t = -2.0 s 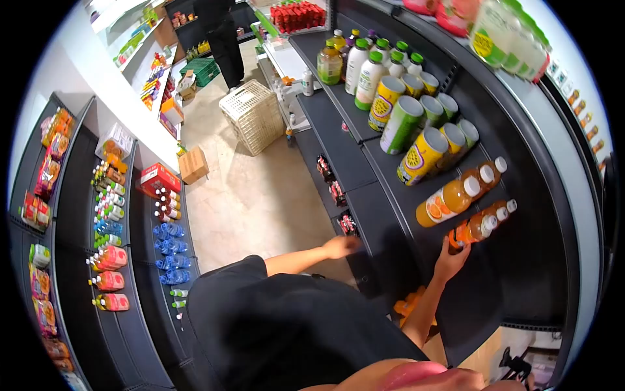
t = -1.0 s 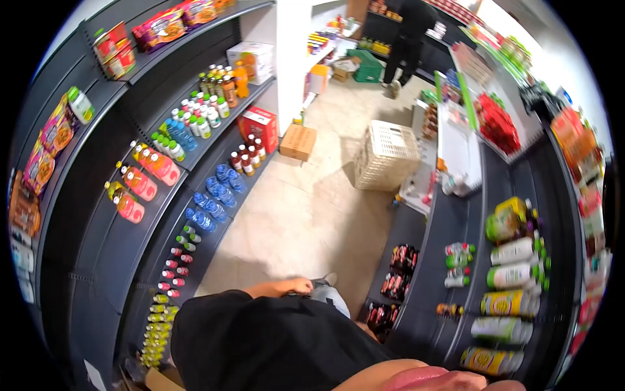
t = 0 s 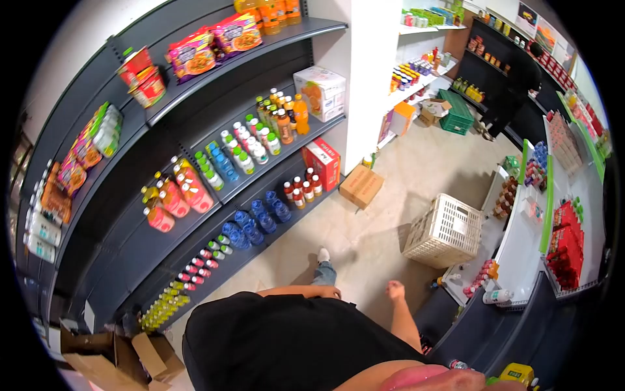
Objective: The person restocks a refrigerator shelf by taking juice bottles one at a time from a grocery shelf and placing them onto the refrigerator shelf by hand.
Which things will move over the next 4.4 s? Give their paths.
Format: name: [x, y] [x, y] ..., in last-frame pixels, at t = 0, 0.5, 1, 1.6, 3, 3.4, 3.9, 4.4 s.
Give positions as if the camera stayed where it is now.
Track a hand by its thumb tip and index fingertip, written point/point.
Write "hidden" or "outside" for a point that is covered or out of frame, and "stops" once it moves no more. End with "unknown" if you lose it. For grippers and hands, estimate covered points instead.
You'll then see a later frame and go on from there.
orange juice bottle with white cap: [269, 15] [269, 15] [269, 15] [271, 6] [271, 15] [288, 12] [292, 17] [292, 18]
left hand: [339, 300]/[344, 298] [328, 227]/[327, 228] [328, 210]/[329, 210] [287, 11]/[273, 3] [290, 15]/[275, 18] [305, 19]/[291, 11] stops
right hand: [389, 282]/[387, 282] [383, 299]/[381, 299] [367, 204]/[366, 203] [418, 16]/[414, 13] [430, 21]/[429, 18] [301, 10]/outside [300, 18]/[293, 12] [379, 5]/outside

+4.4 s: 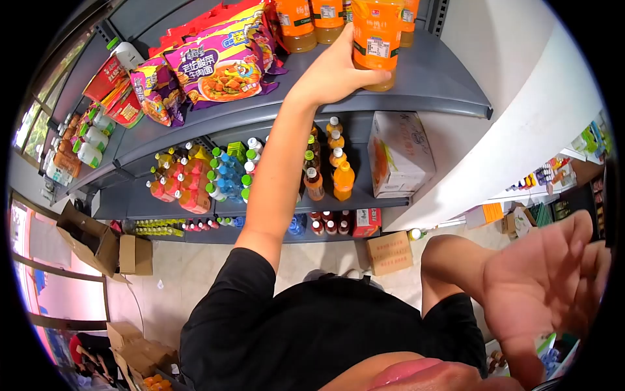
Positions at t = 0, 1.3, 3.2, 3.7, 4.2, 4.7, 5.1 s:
orange juice bottle with white cap: [377, 41] [379, 37] [278, 276] [226, 301] [195, 323] [171, 314] [165, 346]
left hand: [395, 77]/[376, 33] [397, 79]/[381, 39] [278, 298]/[273, 285] [245, 314]/[236, 306] [209, 320]/[201, 319] [180, 313]/[183, 311] [167, 342]/[171, 340]

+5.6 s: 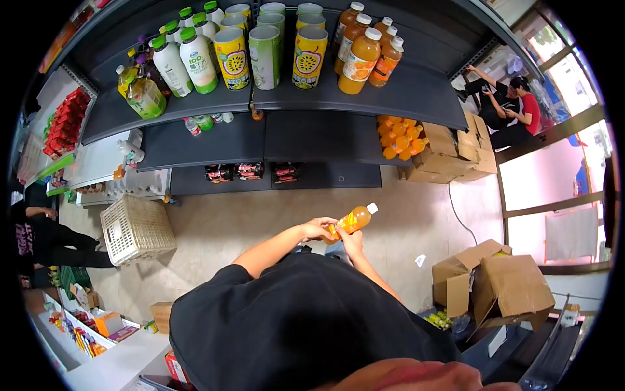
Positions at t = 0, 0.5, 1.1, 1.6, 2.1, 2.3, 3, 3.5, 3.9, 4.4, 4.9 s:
orange juice bottle with white cap: [353, 221] [403, 110] [395, 74] [390, 73] [395, 75] [392, 69] [392, 69] hidden hidden hidden hidden
left hand: [335, 236]/[340, 223] [384, 135]/[381, 109] [388, 104]/[380, 85] [339, 236]/[334, 235] [329, 303]/[328, 301] [336, 292]/[336, 290] [325, 298]/[327, 298] [253, 276]/[254, 273] [269, 291]/[269, 291] [259, 300]/[263, 298] [211, 316]/[213, 314]
right hand: [338, 225]/[341, 220] [385, 113]/[391, 107] [386, 86]/[396, 73] [386, 87]/[396, 75] [393, 91]/[402, 85] [379, 129]/[377, 128] [325, 195]/[328, 195] [264, 200]/[265, 201] [249, 211]/[250, 212] [203, 222]/[204, 222] [171, 259]/[173, 259]

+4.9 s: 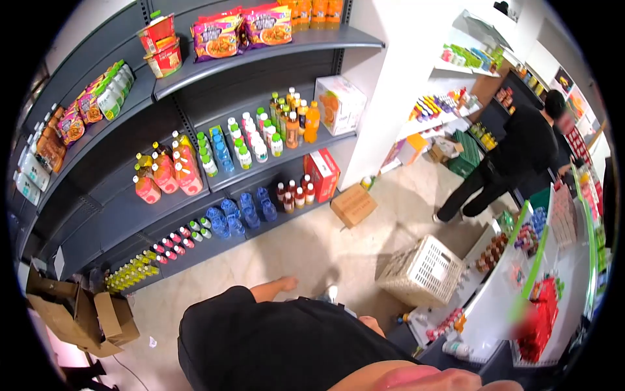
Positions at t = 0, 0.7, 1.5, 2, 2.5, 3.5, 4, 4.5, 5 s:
orange juice bottle with white cap: [334, 11] [334, 11] [334, 11] [334, 11] [332, 11] [337, 13] [330, 92] [300, 234] [268, 332]
left hand: [297, 285]/[297, 286] [305, 255]/[304, 255] [350, 139]/[353, 138] [334, 24]/[329, 14] [333, 31]/[323, 16] [348, 31]/[334, 16] [326, 87]/[314, 77] [305, 220]/[286, 228] [283, 311]/[269, 319]
right hand: [360, 318]/[359, 316] [360, 243]/[359, 246] [363, 43]/[362, 38] [337, 21]/[345, 15] [338, 21]/[342, 14] [341, 27]/[335, 15] [334, 88]/[323, 75] [312, 233]/[292, 238] [285, 325]/[275, 329]

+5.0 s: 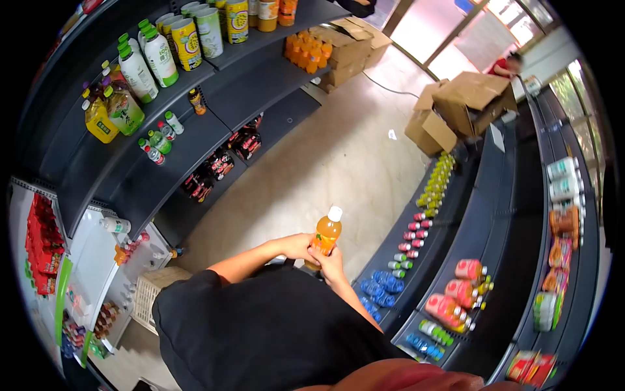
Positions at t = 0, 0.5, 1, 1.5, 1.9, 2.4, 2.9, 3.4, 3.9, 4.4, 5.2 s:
orange juice bottle with white cap: [326, 234] [363, 134] [336, 48] outside outside outside outside outside hidden hidden hidden
left hand: [319, 262]/[327, 245] [360, 157]/[361, 144] [339, 67]/[331, 54] [325, 17]/[308, 6] [302, 4]/outside [312, 6]/outside [358, 169]/[358, 172] [354, 172]/[350, 176] [374, 220]/[373, 221] [361, 241]/[359, 244] [309, 357]/[305, 360]
right hand: [311, 247]/[318, 237] [349, 151]/[351, 145] [331, 62]/[334, 57] [313, 9]/[313, 4] outside outside [294, 5]/outside [326, 102]/[326, 102] [289, 153]/[287, 157] [261, 280]/[263, 282] [244, 325]/[244, 324]

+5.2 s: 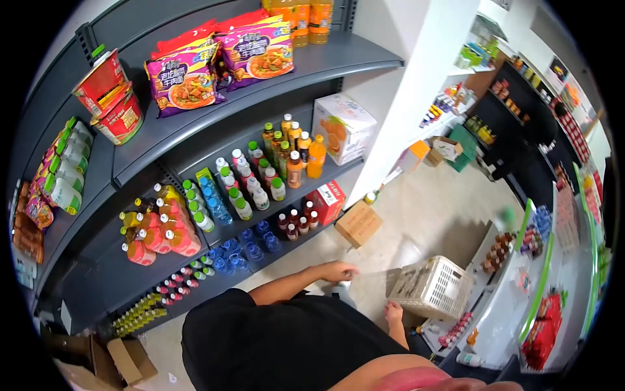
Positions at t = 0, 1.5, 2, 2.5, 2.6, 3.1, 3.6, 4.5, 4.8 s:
orange juice bottle with white cap: [281, 14] [313, 15] [320, 17] [344, 12] [345, 17] [315, 218] [257, 360] outside outside
left hand: [348, 277]/[352, 272] [317, 36]/[289, 23] [318, 36]/[281, 23] [337, 36]/[320, 21] [339, 41]/[318, 30] [316, 228]/[299, 205] [276, 351]/[254, 349] outside outside
right hand: [387, 301]/[386, 300] [321, 31]/[314, 27] [319, 32]/[314, 25] [324, 34]/[322, 25] [325, 37]/[323, 28] [308, 232]/[296, 211] [267, 358]/[253, 354] outside outside

